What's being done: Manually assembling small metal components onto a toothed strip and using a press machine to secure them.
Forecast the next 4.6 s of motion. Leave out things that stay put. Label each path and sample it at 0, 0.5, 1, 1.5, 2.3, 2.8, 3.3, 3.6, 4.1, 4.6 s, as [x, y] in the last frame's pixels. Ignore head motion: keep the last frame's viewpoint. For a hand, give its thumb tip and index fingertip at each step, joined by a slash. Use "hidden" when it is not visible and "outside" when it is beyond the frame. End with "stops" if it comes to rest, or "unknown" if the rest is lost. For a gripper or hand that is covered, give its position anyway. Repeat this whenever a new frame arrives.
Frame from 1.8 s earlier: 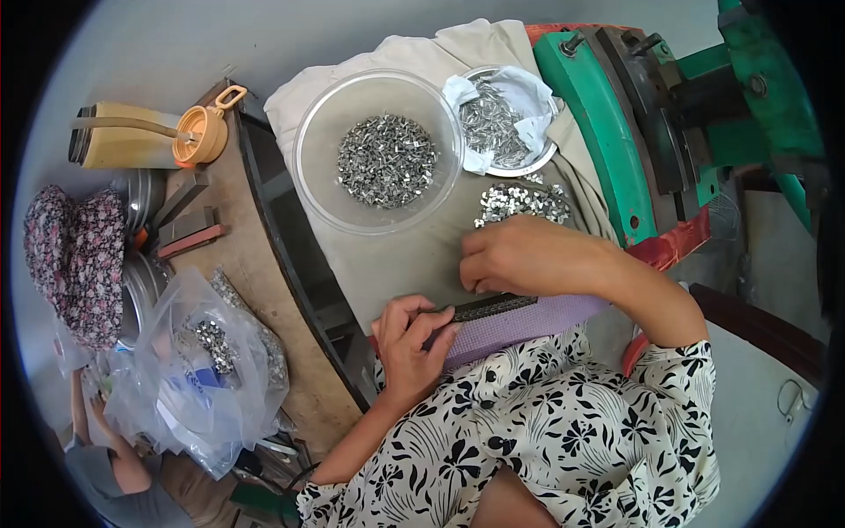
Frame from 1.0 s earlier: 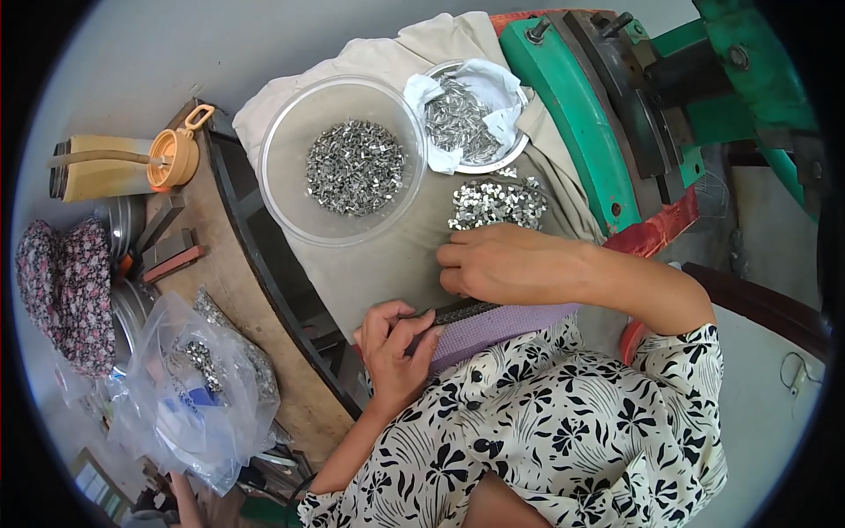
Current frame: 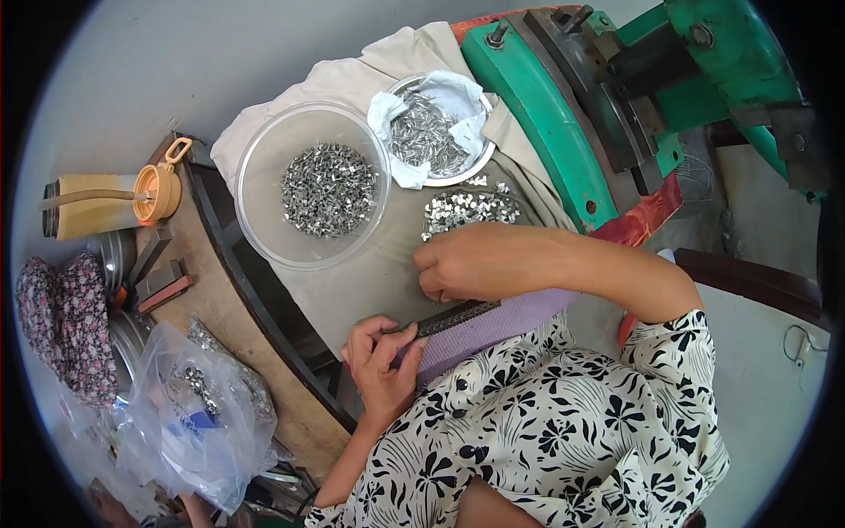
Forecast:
right hand: [449, 300]/[450, 292] [528, 290]/[524, 273] [502, 316]/[501, 290] [504, 326]/[503, 303] [514, 327]/[510, 318] [500, 280]/[500, 270] [449, 306]/[446, 296] [450, 305]/[449, 301] [459, 321]/[458, 313] [456, 326]/[457, 317]

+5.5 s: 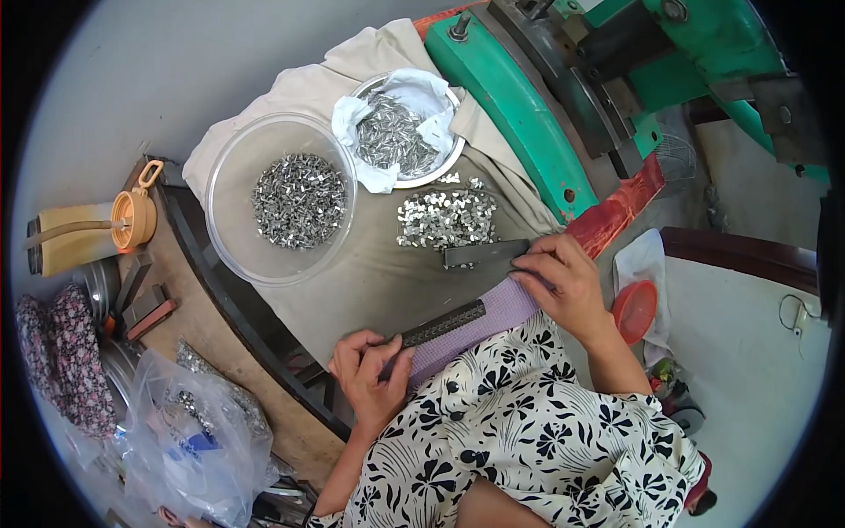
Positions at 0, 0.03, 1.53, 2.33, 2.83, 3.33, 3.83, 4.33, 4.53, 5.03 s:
dark toothed metal strip: [438, 325] [439, 325] [442, 316] [440, 321] [444, 322] [450, 319] [603, 203] [621, 170] [622, 168] [592, 143]
flat dark metal bar: [486, 252] [487, 252] [506, 252] [439, 318] [443, 319] [450, 315] [601, 199] [619, 165] [621, 165] [591, 141]
left hand: [408, 354]/[397, 342] [408, 354]/[397, 343] [409, 344]/[393, 332] [405, 339]/[394, 342] [412, 346]/[397, 345] [408, 346]/[408, 323] [551, 188]/[568, 166] [593, 133]/[597, 128] [593, 150]/[607, 132] [565, 156]/[592, 117]
right hand: [521, 278]/[525, 261] [520, 278]/[523, 261] [532, 268]/[533, 246] [481, 317]/[472, 298] [487, 315]/[482, 286] [489, 313]/[490, 293] [615, 229]/[634, 213] [634, 210]/[647, 198] [624, 194]/[637, 183] [591, 162]/[602, 150]

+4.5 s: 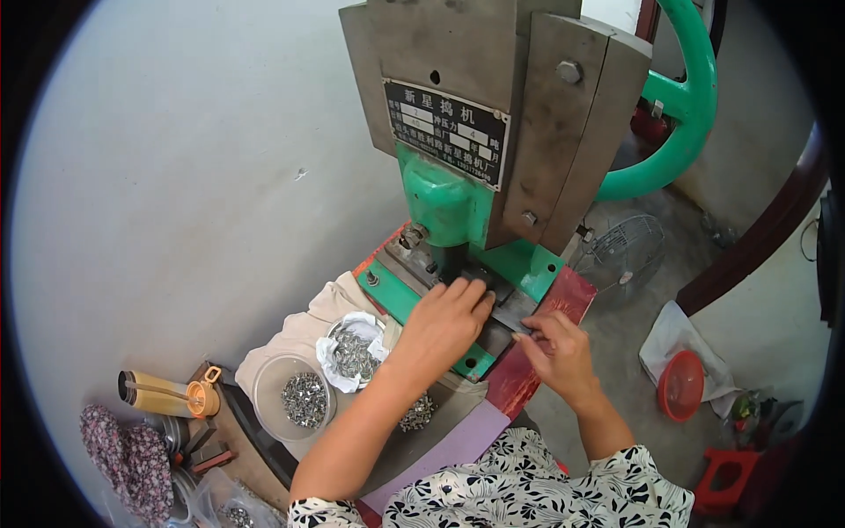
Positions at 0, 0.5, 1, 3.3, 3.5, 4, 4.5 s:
dark toothed metal strip: [504, 321] [479, 314] [478, 307] [463, 282] [457, 294] [475, 284] [454, 290]
flat dark metal bar: [506, 318] [481, 312] [482, 306] [463, 280] [459, 292] [476, 281] [456, 288]
left hand: [471, 323]/[482, 303] [459, 335]/[467, 298] [462, 332]/[469, 297] [481, 287]/[437, 247] [473, 303]/[424, 264] [470, 308]/[424, 270] [471, 301]/[422, 261]
right hand: [517, 337]/[525, 323] [485, 327]/[493, 312] [488, 276]/[483, 268] [730, 107]/[726, 94] [713, 115]/[707, 104] unknown

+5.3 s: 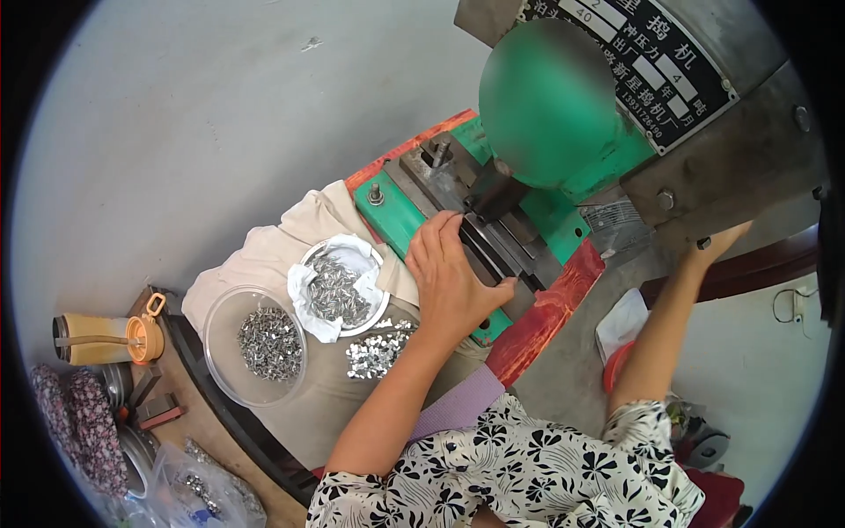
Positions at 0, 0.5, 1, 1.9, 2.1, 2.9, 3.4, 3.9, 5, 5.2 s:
dark toothed metal strip: [483, 256] [501, 245] [425, 266] [226, 318] [233, 302] [404, 440] stops
flat dark metal bar: [485, 253] [501, 246] [442, 270] [282, 332] [380, 373] [449, 366] stops
left hand: [500, 279]/[457, 217] [514, 277]/[474, 204] [501, 304]/[490, 272] [233, 337]/[226, 308] [241, 333]/[238, 305] [398, 463]/[389, 452] [379, 445]/[376, 442] [380, 416]/[372, 412] [413, 371]/[405, 360] [412, 370]/[406, 363]
right hand: [725, 198]/[741, 193] [549, 209]/[539, 197] [557, 277]/[559, 273] [305, 319]/[307, 298] [407, 342]/[404, 338] [461, 399]/[463, 390] [422, 430]/[406, 420] [428, 413]/[422, 407] [433, 360]/[420, 352] [431, 365]/[424, 361]

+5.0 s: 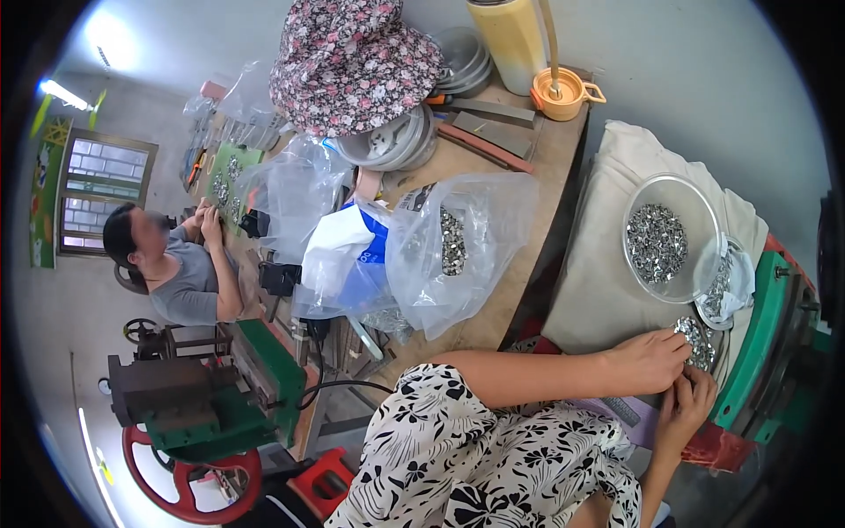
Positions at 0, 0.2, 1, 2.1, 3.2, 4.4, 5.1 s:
left hand: [662, 376]/[666, 364] [664, 376]/[665, 366] [631, 377]/[635, 369] [625, 369]/[632, 362] [578, 394]/[587, 386] [597, 413]/[608, 399] [596, 410]/[605, 399]
right hand: [672, 387]/[680, 374] [671, 388]/[678, 382] [654, 386]/[662, 381] [640, 388]/[650, 381] [642, 393]/[653, 387] [649, 383]/[655, 375] [609, 420]/[621, 417]

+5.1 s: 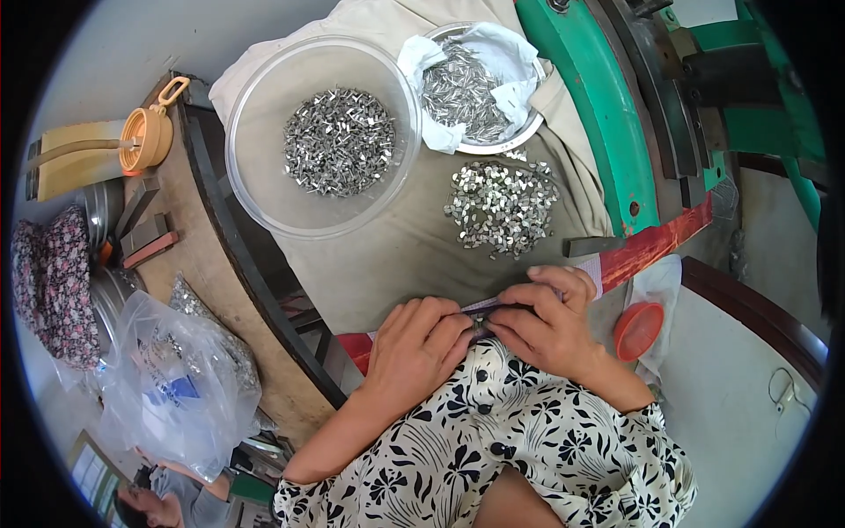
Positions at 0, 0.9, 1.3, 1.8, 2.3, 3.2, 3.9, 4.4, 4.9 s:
left hand: [466, 336]/[462, 322] [437, 297]/[437, 287] [441, 299]/[437, 290] [462, 331]/[461, 323] [468, 338]/[464, 321] [460, 257]/[457, 245] [461, 276]/[457, 265] [422, 292]/[425, 278] [449, 282]/[451, 272]
right hand: [494, 327]/[501, 319] [514, 270]/[508, 260] [499, 273]/[495, 264] [520, 272]/[517, 264] [508, 271]/[503, 263] [504, 272]/[494, 252] [509, 279]/[505, 270] [490, 283]/[489, 274] [503, 279]/[503, 275]

